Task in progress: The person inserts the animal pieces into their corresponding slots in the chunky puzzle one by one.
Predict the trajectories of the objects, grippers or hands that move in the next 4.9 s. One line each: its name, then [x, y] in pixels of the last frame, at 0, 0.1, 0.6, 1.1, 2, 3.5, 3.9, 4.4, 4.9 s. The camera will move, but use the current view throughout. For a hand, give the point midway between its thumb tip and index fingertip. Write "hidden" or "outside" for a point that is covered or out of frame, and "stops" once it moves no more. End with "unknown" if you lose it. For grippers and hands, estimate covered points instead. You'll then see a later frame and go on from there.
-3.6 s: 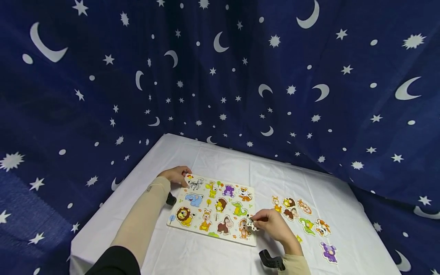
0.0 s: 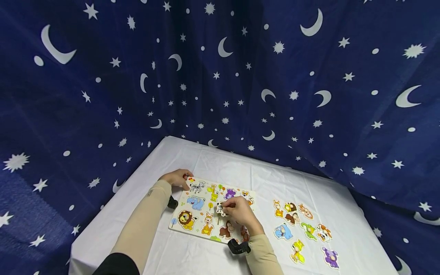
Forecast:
black-and-white zebra puzzle piece: [221, 209] [220, 208] [220, 205] [217, 202] [212, 197] [204, 190] [200, 190] [197, 189] [194, 188]
right hand: [227, 211] [226, 210] [226, 207] [223, 204] [218, 199] [211, 192] [207, 191] [204, 190] [201, 190]

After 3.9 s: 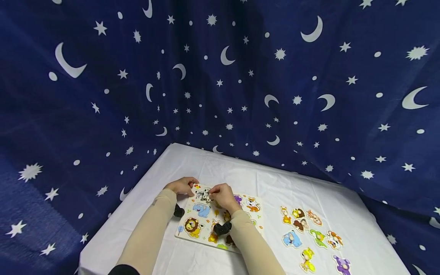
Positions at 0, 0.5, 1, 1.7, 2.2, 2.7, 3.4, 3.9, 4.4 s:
right hand: [213, 197] [209, 196] [207, 196] [204, 197] [203, 196] [207, 198] [212, 206] [218, 207] [226, 207]

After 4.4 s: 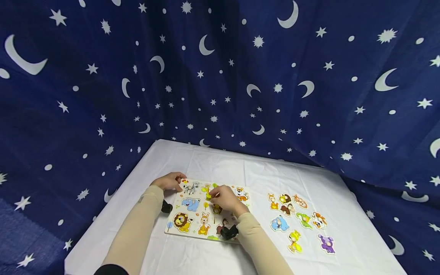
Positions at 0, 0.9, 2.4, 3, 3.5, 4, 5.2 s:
right hand: [214, 200] [229, 205] [253, 214] [268, 216] [279, 224] [283, 229] [282, 228]

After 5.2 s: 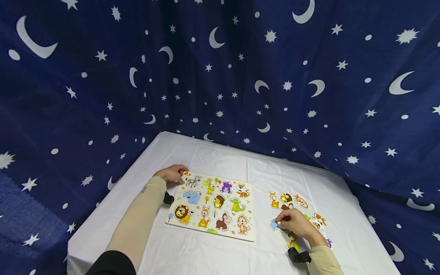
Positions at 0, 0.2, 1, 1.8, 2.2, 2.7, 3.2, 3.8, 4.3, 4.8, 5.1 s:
blue elephant puzzle piece: [276, 225] [276, 225] [275, 223] [274, 222] [274, 220] [274, 220] [271, 218] [267, 216] [261, 213] [255, 210] [250, 210]
right hand: [283, 227] [283, 228] [282, 227] [279, 224] [280, 223] [280, 222] [278, 220] [273, 218] [267, 215] [260, 212] [255, 211]

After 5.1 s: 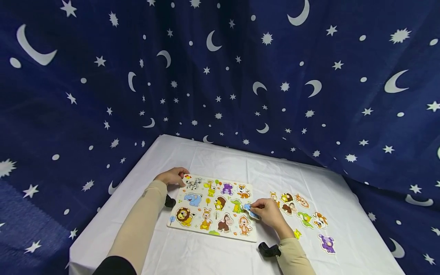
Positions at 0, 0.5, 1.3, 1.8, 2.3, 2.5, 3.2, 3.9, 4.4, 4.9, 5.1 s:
blue elephant puzzle piece: [250, 210] [245, 208] [236, 206] [229, 206] [222, 204] [220, 203] [213, 200] [203, 200] [198, 200] [194, 199] [193, 198]
right hand: [256, 211] [250, 210] [241, 207] [233, 207] [226, 205] [224, 204] [217, 201] [207, 201] [203, 201] [199, 199] [198, 199]

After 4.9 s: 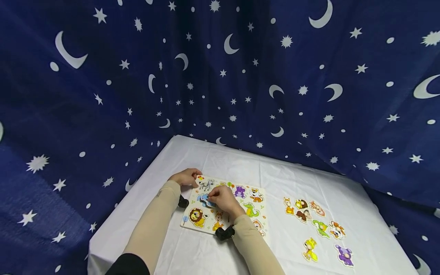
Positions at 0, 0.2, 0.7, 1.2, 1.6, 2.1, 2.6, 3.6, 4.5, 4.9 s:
right hand: [212, 201] [211, 200] [209, 200] [207, 200] [207, 201] [208, 201] [231, 198] [273, 198] [291, 206] [292, 208]

